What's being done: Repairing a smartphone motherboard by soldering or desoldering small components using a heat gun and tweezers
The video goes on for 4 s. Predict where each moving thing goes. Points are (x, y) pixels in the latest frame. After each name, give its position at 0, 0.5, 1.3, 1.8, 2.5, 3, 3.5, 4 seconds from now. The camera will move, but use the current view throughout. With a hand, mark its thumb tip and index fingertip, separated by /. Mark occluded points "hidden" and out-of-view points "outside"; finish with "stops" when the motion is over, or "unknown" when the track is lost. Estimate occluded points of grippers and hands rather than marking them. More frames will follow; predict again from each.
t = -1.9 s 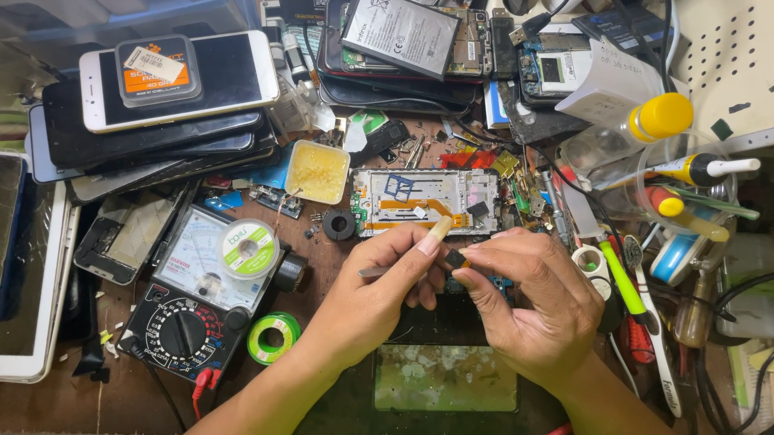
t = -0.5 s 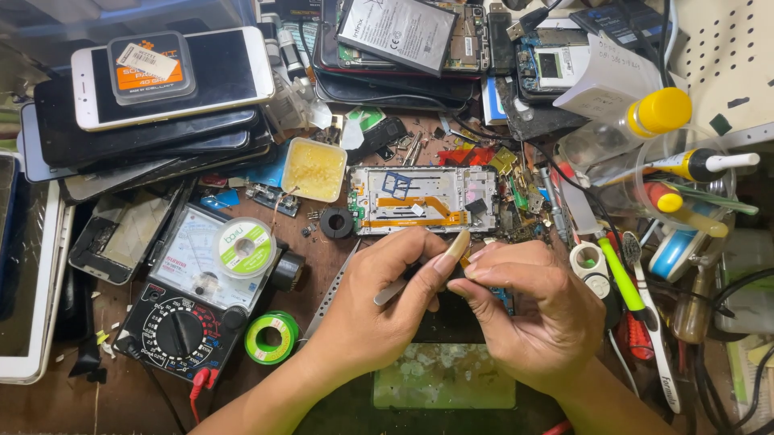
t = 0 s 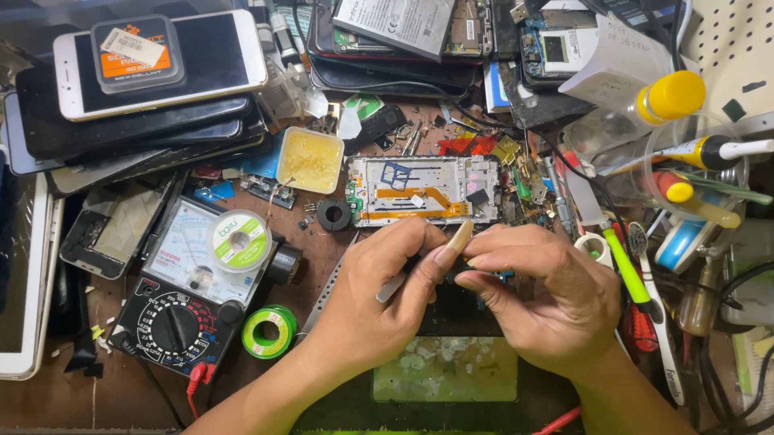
metal tweezers: (406, 268) (407, 262) (360, 231) (368, 235) (370, 236) (371, 239) (381, 240) (420, 265)
small black chip: hidden (506, 253) hidden hidden hidden hidden (490, 259) hidden
left hand: (449, 250)/(441, 270) (449, 254)/(449, 255) (373, 222)/(391, 236) (390, 219)/(403, 236) (392, 219)/(405, 236) (397, 218)/(405, 235) (415, 227)/(411, 243) (462, 260)/(456, 271)
right hand: (459, 276)/(483, 260) (514, 259)/(542, 243) (491, 250)/(478, 254) (481, 256)/(469, 245) (494, 263)/(489, 242) (488, 262)/(484, 256) (487, 262)/(500, 261) (490, 283)/(483, 283)

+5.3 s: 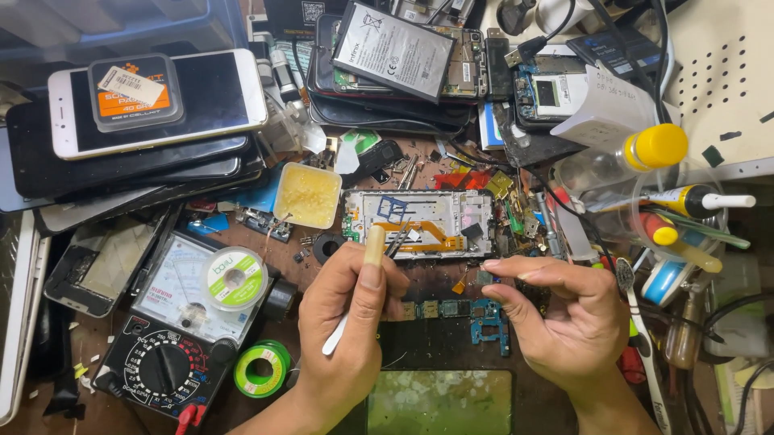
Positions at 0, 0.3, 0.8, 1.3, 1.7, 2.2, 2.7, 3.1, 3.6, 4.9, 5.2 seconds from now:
metal tweezers: (362, 290) (363, 290) (358, 291) (355, 285) (357, 282) (358, 281) (364, 280) (371, 283) (372, 282) (401, 298) (419, 304)
small black chip: (485, 277) (485, 278) (481, 276) (481, 277) (481, 278) (471, 281) (479, 284) (478, 286) (478, 285) (483, 296) (483, 304)
left hand: (373, 267)/(400, 289) (373, 267)/(399, 292) (369, 267)/(394, 290) (358, 263)/(384, 287) (358, 260)/(382, 286) (360, 259)/(388, 285) (370, 261)/(396, 286) (385, 264)/(406, 285) (388, 267)/(407, 286) (438, 297)/(441, 294) (460, 321)/(461, 294)
right hand: (491, 294)/(536, 276) (487, 293)/(526, 277) (487, 291)/(522, 282) (486, 294)/(520, 280) (484, 299)/(522, 285) (477, 301)/(510, 284) (481, 308)/(527, 298) (480, 306)/(520, 293) (480, 309)/(524, 295) (489, 315)/(532, 291) (494, 324)/(533, 297)

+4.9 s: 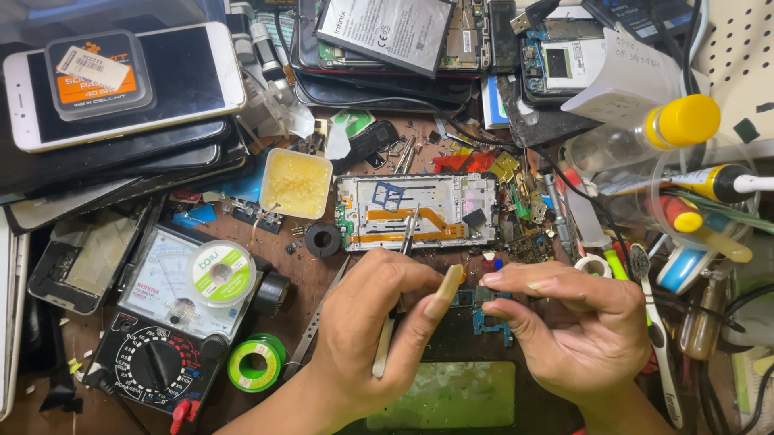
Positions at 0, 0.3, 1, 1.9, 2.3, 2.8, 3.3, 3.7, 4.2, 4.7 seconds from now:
metal tweezers: (394, 297) (414, 304) (423, 314) (378, 296) (373, 289) (377, 291) (378, 292) (379, 292) (384, 289) (369, 310)
small black chip: (484, 294) (482, 302) hidden hidden (461, 296) (451, 297) (452, 297) (452, 297) (459, 299) (459, 299)
left hand: (434, 297)/(438, 293) (458, 322)/(460, 293) (453, 312)/(448, 320) (408, 291)/(406, 292) (397, 283)/(402, 288) (401, 284)/(410, 288) (405, 285)/(409, 293) (407, 285)/(409, 295) (416, 290)/(407, 279) (378, 314)/(413, 265)
right hand: (491, 310)/(538, 285) (496, 321)/(539, 293) (481, 329)/(510, 322) (459, 308)/(455, 306) (455, 305)/(462, 285) (453, 304)/(461, 281) (454, 303)/(460, 281) (454, 304)/(460, 283) (492, 277)/(507, 265) (564, 279)/(604, 285)

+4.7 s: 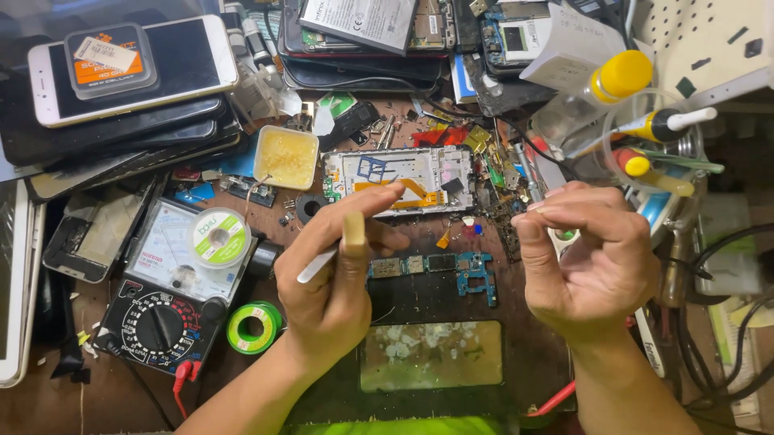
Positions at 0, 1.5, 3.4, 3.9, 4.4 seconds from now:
metal tweezers: (347, 238) (289, 385) (326, 378) (334, 321) (378, 291)
left hand: (353, 237)/(386, 201) (310, 368)/(301, 369) (343, 356)/(341, 367) (360, 318)/(351, 311) (389, 293)/(392, 275)
right hand: (525, 218)/(558, 216) (634, 379)/(649, 373) unknown

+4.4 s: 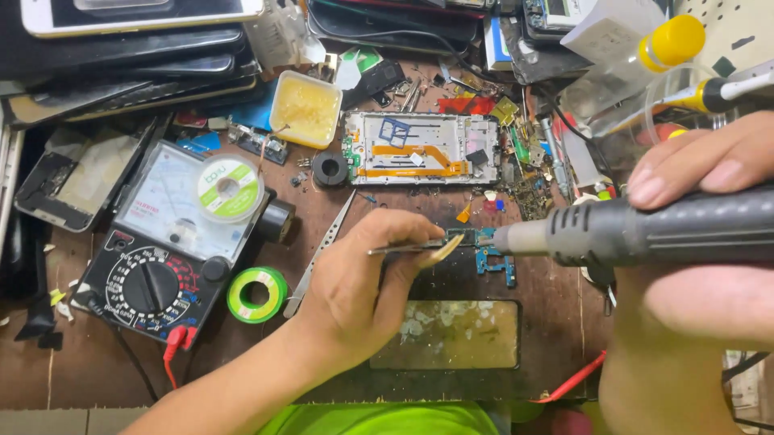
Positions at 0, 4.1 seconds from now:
black heat gun: (647, 233) (612, 213)
left hand: (419, 251)/(426, 231) (415, 231)/(414, 234)
right hand: outside/(725, 185) (722, 239)/(640, 199)

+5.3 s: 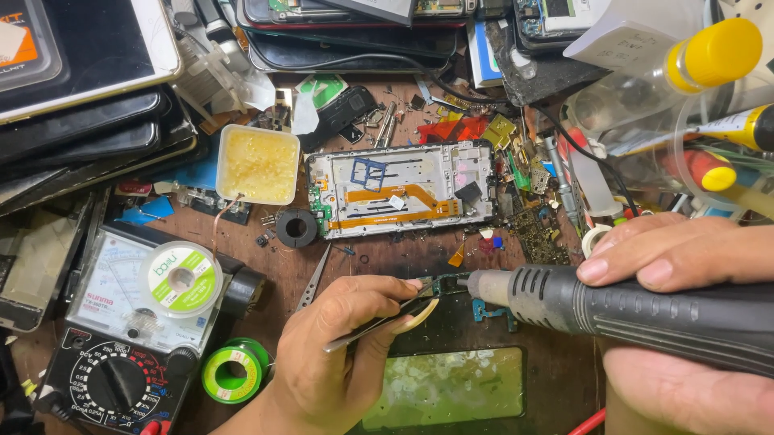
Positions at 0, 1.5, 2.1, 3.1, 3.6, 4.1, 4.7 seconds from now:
black heat gun: (629, 309) (626, 309) (643, 311) stops

